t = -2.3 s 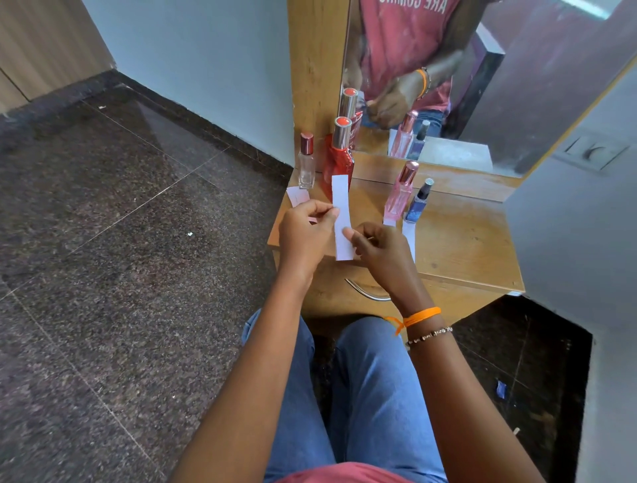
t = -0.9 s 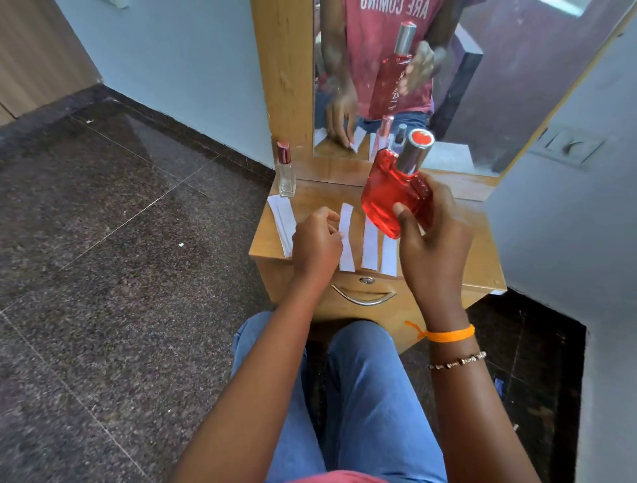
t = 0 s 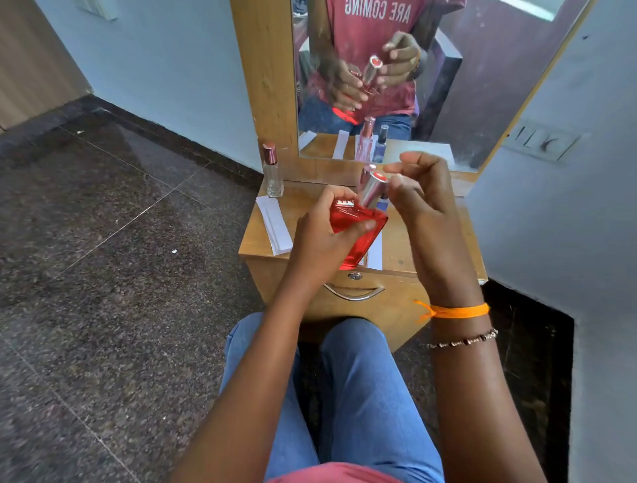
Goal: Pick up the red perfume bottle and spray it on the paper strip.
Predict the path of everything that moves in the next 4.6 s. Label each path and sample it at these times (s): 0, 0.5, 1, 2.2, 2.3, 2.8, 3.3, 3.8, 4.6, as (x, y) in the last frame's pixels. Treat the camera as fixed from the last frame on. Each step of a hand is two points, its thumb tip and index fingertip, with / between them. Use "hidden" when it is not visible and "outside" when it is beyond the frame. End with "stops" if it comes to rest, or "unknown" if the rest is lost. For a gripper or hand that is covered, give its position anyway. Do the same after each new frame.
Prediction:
red perfume bottle: (358, 233) (364, 262) (367, 266) (361, 251) (363, 253) (378, 254) (380, 251) (388, 256) (356, 257)
silver cap with red top: (373, 186) (381, 221) (387, 226) (413, 234) stops
white paper strip: (327, 220) (327, 220) (327, 220) hidden hidden (337, 235) (338, 241) (344, 246) (319, 245)
left hand: (379, 219)/(359, 197) (382, 244)/(376, 226) (386, 253)/(378, 236) (360, 227)/(359, 211) (350, 215)/(360, 204) (332, 222)/(327, 207) (334, 218)/(332, 212) (330, 219)/(331, 212) (330, 220)/(323, 203)
right hand: (390, 178)/(396, 165) (395, 136)/(382, 172) (407, 150)/(405, 180) (345, 259)/(364, 200) (347, 261)/(365, 200) (362, 261)/(373, 198) (369, 250)/(390, 195) (377, 245)/(390, 196) (338, 260)/(348, 201)

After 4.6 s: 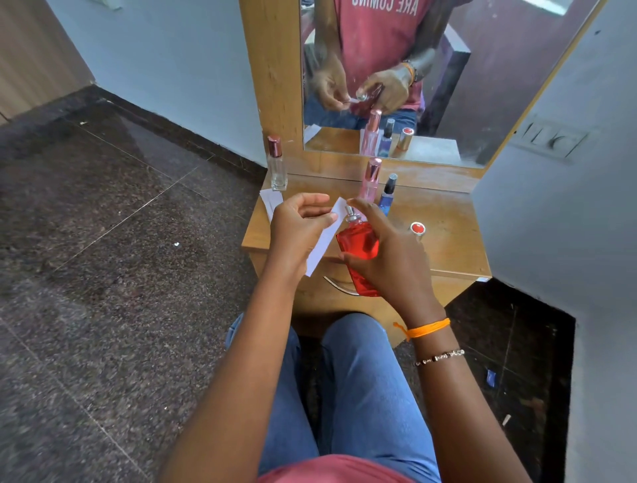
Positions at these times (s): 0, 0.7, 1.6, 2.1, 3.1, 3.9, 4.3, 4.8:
red perfume bottle: (360, 251) (365, 250) (379, 246) (374, 248) (371, 236) (362, 246) (364, 252) (359, 249)
silver cap with red top: (417, 231) (417, 231) (417, 231) (417, 231) hidden (388, 198) (380, 199) (379, 203)
white paper strip: (324, 237) (329, 252) (341, 222) (335, 237) stops
left hand: (334, 214)/(327, 196) (344, 225)/(333, 212) (336, 208)/(336, 189) (330, 218)/(334, 203) (372, 223)/(370, 207) (366, 239)/(364, 214) (364, 242)/(363, 223) (362, 240)/(361, 218)
right hand: (342, 255)/(352, 195) (347, 253)/(356, 201) (363, 242)/(374, 189) (356, 247)/(367, 191) (418, 201)/(415, 187) (386, 208)/(377, 174) (376, 213)/(367, 183) (370, 221)/(380, 180)

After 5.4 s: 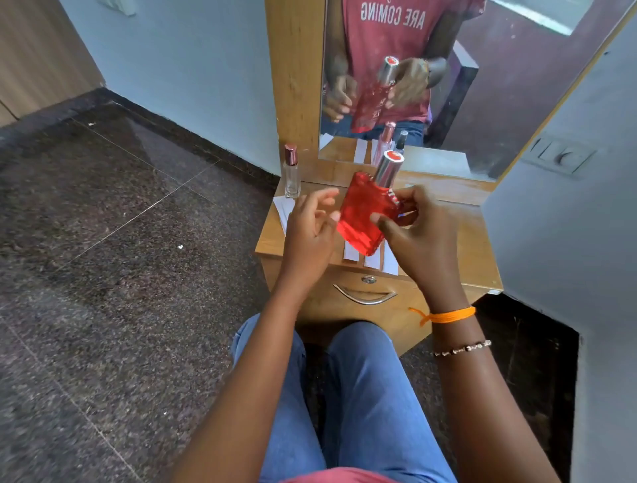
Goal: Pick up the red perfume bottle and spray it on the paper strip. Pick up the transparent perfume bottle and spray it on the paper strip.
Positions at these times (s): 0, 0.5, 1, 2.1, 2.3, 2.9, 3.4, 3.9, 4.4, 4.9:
red perfume bottle: (366, 213) (368, 193) (360, 195) (359, 201) stops
silver cap with red top: (388, 168) (380, 155) (372, 163) (365, 165) stops
white paper strip: hidden hidden hidden (290, 217) (288, 220) (291, 218) (294, 216) (327, 228) (412, 252) (414, 259)
left hand: (338, 213)/(341, 193) (320, 238)/(337, 234) (321, 240)/(337, 236) (282, 248)/(283, 220) (284, 246)/(284, 220) (289, 241)/(288, 220) (289, 242)/(288, 225) (314, 236)/(318, 222) (367, 247)/(374, 233) (325, 223)/(332, 215)
right hand: (374, 216)/(387, 199) (359, 193)/(379, 190) (356, 198)/(374, 196) (294, 227)/(304, 216) (292, 225)/(301, 219) (294, 223)/(297, 218) (297, 213)/(301, 219) (330, 229)/(334, 224) (409, 250)/(414, 250) (337, 205)/(332, 205)

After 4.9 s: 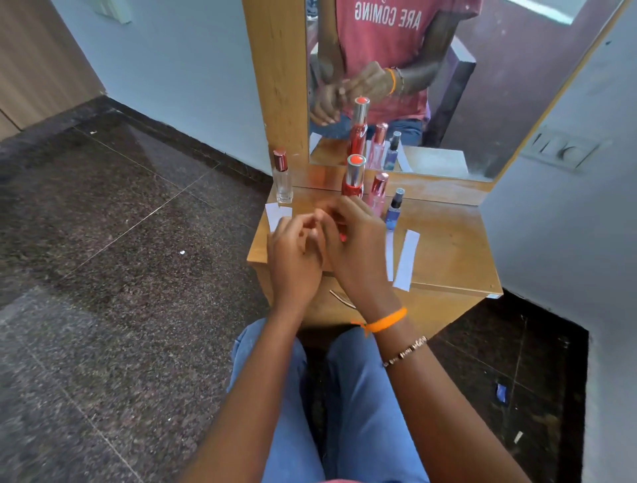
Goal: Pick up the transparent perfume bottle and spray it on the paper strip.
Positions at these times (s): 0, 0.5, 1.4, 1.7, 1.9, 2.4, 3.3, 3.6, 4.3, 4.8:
white paper strip: (406, 260) (406, 260) (406, 260) (406, 260) (406, 260) (406, 260) (423, 248) (426, 265) (396, 261) (396, 266)
transparent perfume bottle: (284, 186) (280, 186) (349, 244) (372, 254) (382, 256) (407, 244) (455, 241) (464, 238) (434, 242) (414, 249)
metallic dark pink cap: (281, 160) (280, 160) (359, 204) (423, 220) (438, 252) hidden hidden (447, 249) hidden hidden
left hand: (314, 231)/(322, 221) (263, 222)/(274, 204) (347, 236)/(357, 223) (369, 252)/(376, 242) (383, 256)/(384, 247) (402, 242)/(411, 229) (407, 246)/(410, 225) (409, 247)/(413, 224) (386, 242)/(390, 230) (390, 244)/(389, 231)
right hand: (325, 212)/(319, 213) (289, 178)/(282, 157) (352, 210)/(353, 190) (421, 225)/(423, 211) (438, 255)/(436, 241) (419, 249)/(415, 227) (459, 244)/(462, 223) (470, 239)/(464, 225) (419, 248)/(427, 203) (399, 258)/(398, 214)

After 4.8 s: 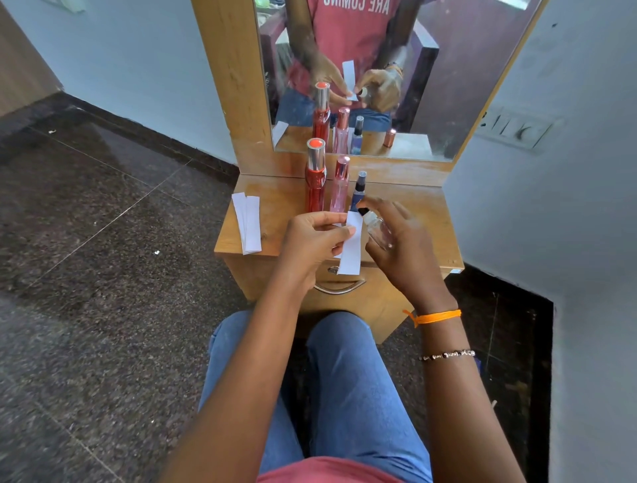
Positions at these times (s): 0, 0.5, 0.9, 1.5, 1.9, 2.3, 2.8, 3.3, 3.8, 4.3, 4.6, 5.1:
white paper strip: (351, 243) (353, 246) (357, 249) (383, 246) (386, 237) (386, 228) (384, 237) stops
transparent perfume bottle: (378, 230) (378, 232) (380, 232) (409, 224) (419, 224) (410, 224) (413, 224) (405, 219) (371, 226) (369, 235) (376, 237) (380, 228)
metallic dark pink cap: hidden hidden hidden hidden hidden hidden hidden hidden (406, 238) (386, 207) (392, 210) (392, 200)
left hand: (354, 226)/(352, 213) (354, 229)/(350, 217) (353, 231)/(349, 218) (368, 232)/(362, 213) (368, 229)/(369, 209) (364, 234)/(368, 213) (371, 241)/(371, 220) (399, 232)/(407, 212) (370, 242)/(372, 202) (365, 245)/(369, 208) (371, 249)/(377, 210) (382, 243)/(374, 212)
right hand: (364, 239)/(360, 196) (365, 238)/(362, 199) (369, 242)/(366, 201) (401, 235)/(396, 194) (406, 233)/(406, 193) (402, 233)/(396, 194) (400, 231)/(399, 193) (392, 211)/(411, 180) (406, 245)/(391, 228) (381, 213)/(380, 198) (382, 215)/(392, 204) (383, 234)/(382, 201)

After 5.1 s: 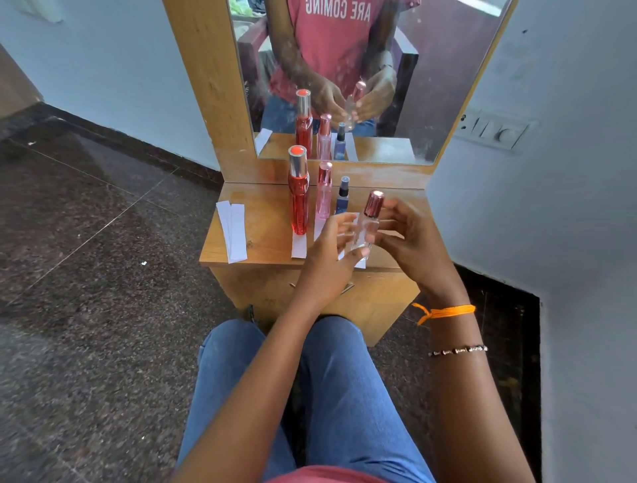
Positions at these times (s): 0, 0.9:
transparent perfume bottle: (364, 232) (361, 203)
metallic dark pink cap: (374, 204) (367, 177)
left hand: (367, 247)/(357, 216) (343, 254)/(355, 234)
right hand: (367, 238)/(365, 205) (363, 203)/(368, 165)

